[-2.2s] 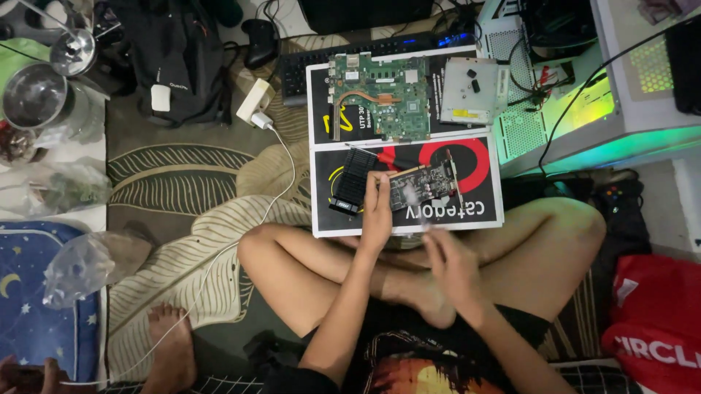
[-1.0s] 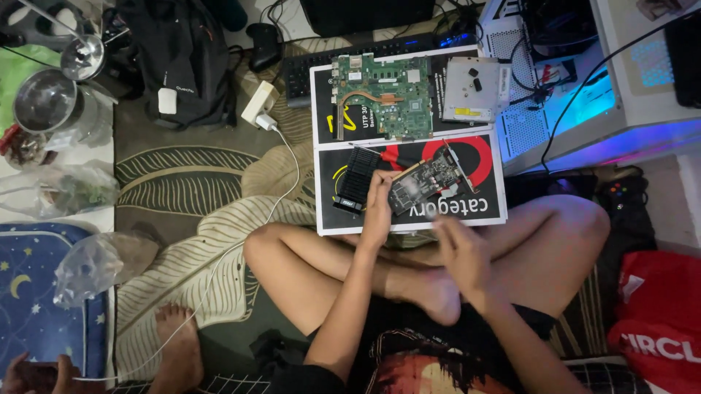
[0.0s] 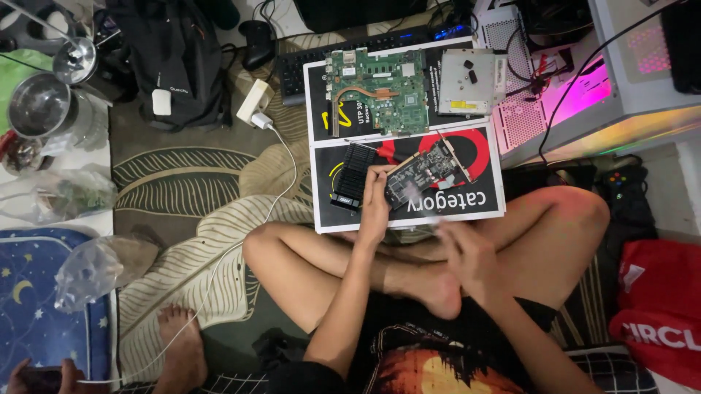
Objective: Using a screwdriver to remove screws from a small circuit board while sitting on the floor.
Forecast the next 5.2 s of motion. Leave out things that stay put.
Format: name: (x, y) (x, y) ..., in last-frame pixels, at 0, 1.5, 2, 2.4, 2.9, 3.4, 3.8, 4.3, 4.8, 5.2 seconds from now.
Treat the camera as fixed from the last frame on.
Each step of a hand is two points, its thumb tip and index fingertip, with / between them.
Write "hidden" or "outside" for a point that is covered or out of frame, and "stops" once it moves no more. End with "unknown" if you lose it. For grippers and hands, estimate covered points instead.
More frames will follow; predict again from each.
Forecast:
small black graphics card: (423, 174) (407, 168) (408, 161) (408, 161) (406, 163) (409, 167) stops
white toothbrush: (426, 211) (443, 190) (432, 199) (434, 198) (433, 199) (430, 209) (420, 219) (425, 220) (428, 217) (427, 204)
left hand: (379, 174)/(393, 170) (401, 173)/(398, 154) (400, 164)/(407, 149) (401, 163)/(402, 145) (395, 164)/(402, 150) (395, 164)/(405, 150) (389, 165)/(398, 152) (393, 164)/(401, 150) (393, 159)/(407, 150) (389, 158)/(413, 148)
right hand: (439, 231)/(438, 225) (453, 214)/(454, 206) (437, 223)/(441, 219) (435, 223)/(440, 219) (434, 218)/(439, 216) (441, 228)/(441, 225) (438, 238)/(437, 236) (443, 237)/(442, 228) (447, 233)/(444, 228) (446, 223)/(444, 221)

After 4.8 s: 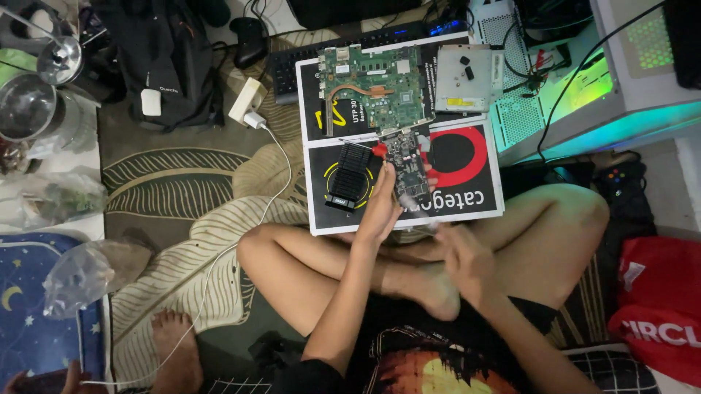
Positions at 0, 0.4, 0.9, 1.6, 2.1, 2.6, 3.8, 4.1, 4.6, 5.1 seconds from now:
small black graphics card: (406, 165) (407, 166) (411, 169) (411, 172) (417, 172) stops
white toothbrush: (424, 219) (423, 206) (422, 204) (436, 163) (433, 161) (436, 155) (446, 147) (438, 158) (432, 175) (429, 174)
left hand: (388, 161)/(402, 151) (384, 160)/(408, 150) (389, 162)/(414, 156) (420, 177)/(410, 153) (422, 179)/(414, 157) (430, 182)/(424, 155) (426, 178)/(424, 160) (431, 179)/(417, 155) stops
right hand: (443, 235)/(440, 229) (442, 225)/(439, 223) (459, 248)/(445, 215) (453, 182)/(453, 180) (452, 183)/(453, 177) (464, 169)/(472, 175) (476, 152)/(467, 151) (478, 153)/(465, 156) (466, 170)/(464, 171) (456, 188)/(454, 189)

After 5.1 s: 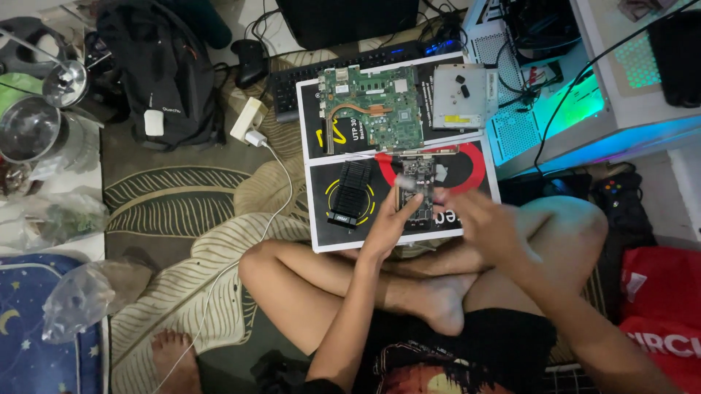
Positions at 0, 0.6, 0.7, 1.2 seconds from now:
left hand: (424, 198)/(412, 174) (368, 182)/(411, 170) (366, 182)/(410, 170) (362, 184)/(405, 170)
right hand: (451, 203)/(450, 204) (448, 206)/(446, 202) (453, 210)/(445, 204) (451, 224)/(451, 219)

